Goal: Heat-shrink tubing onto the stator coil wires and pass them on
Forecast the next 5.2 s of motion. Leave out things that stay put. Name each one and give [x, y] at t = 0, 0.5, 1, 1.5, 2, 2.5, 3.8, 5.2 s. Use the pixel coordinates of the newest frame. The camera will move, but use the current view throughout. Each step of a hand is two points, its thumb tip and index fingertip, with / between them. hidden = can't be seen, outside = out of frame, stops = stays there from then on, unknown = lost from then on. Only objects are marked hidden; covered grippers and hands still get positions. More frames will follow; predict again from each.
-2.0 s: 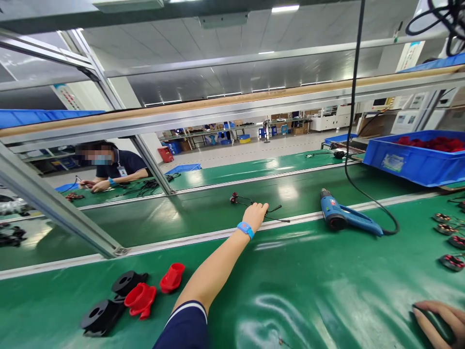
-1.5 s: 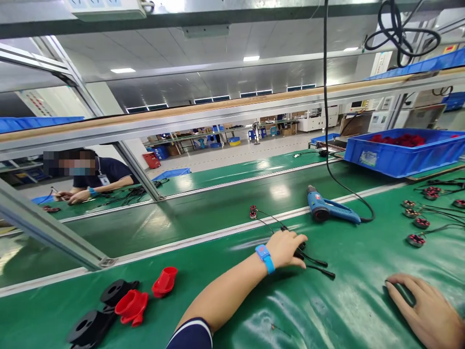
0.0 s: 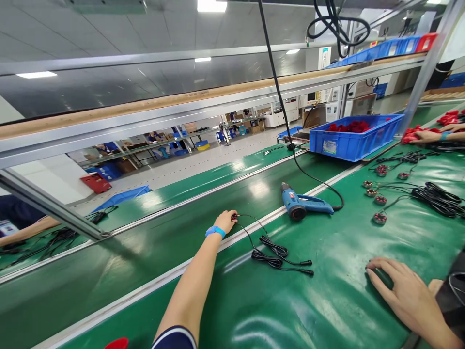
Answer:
pair of stator coils with black cables: [266, 248] [252, 260] [299, 280] [310, 279] [309, 285] [302, 287] [284, 287] [302, 280]
left hand: [237, 219]/[236, 215] [205, 278]/[206, 263] [258, 315]/[240, 272] [263, 330]/[256, 316] [266, 340]/[258, 336] [264, 344]/[253, 320] [250, 315]/[238, 294] outside
right hand: [369, 273]/[368, 268] [281, 270]/[277, 253] [332, 278]/[332, 271] [357, 273]/[350, 264] [359, 268]/[367, 274] [328, 263]/[338, 259] [257, 276]/[256, 282] [284, 319]/[277, 309]

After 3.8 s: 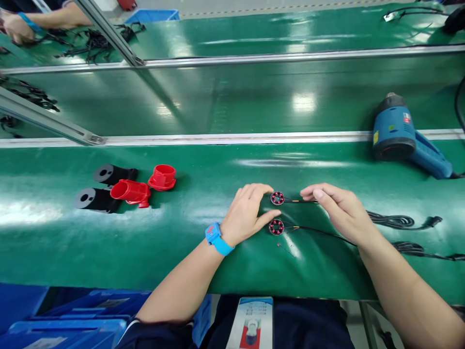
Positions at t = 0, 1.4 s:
pair of stator coils with black cables: [341, 223] [356, 224]
left hand: [281, 215]/[275, 193] [278, 245]/[271, 233]
right hand: [310, 194]/[299, 195] [306, 231]/[306, 224]

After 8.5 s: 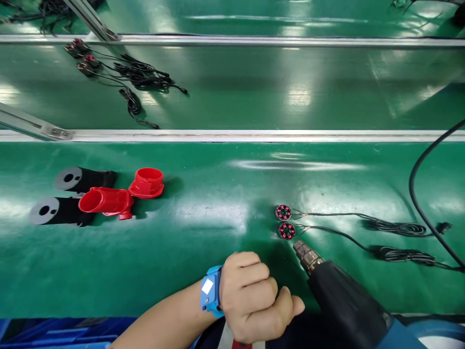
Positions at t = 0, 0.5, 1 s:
left hand: [297, 297]/[287, 296] [294, 293]/[288, 294] [290, 285]/[287, 287]

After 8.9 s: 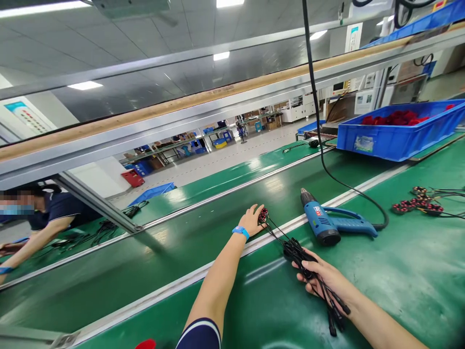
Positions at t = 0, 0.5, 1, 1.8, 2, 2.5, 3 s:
blue heat gun: [328, 221] [328, 221] [328, 221] [328, 221] [326, 218] [315, 219] [315, 219]
bunch of stator coils with black cables: [296, 255] [306, 253] [374, 313] [375, 295] stops
left hand: [266, 224]/[263, 206] [269, 219]/[270, 213] [284, 283]/[282, 267] outside outside outside outside
right hand: [300, 261]/[300, 248] [313, 260]/[306, 250] [418, 329]/[389, 312] [358, 237]/[354, 218] [340, 228]/[337, 214] [326, 234]/[325, 223] [301, 284]/[293, 271]

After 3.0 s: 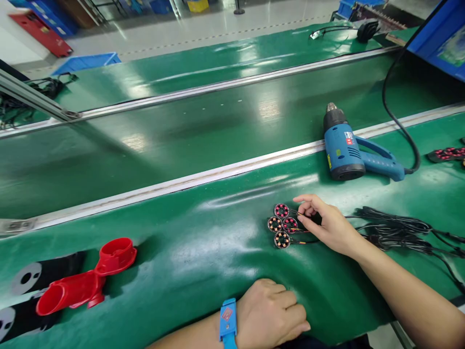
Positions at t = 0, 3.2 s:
blue heat gun: [350, 151] [368, 166]
left hand: [314, 329]/[293, 319] [308, 328]/[294, 310]
right hand: [303, 216]/[295, 202] [423, 158]/[402, 161]

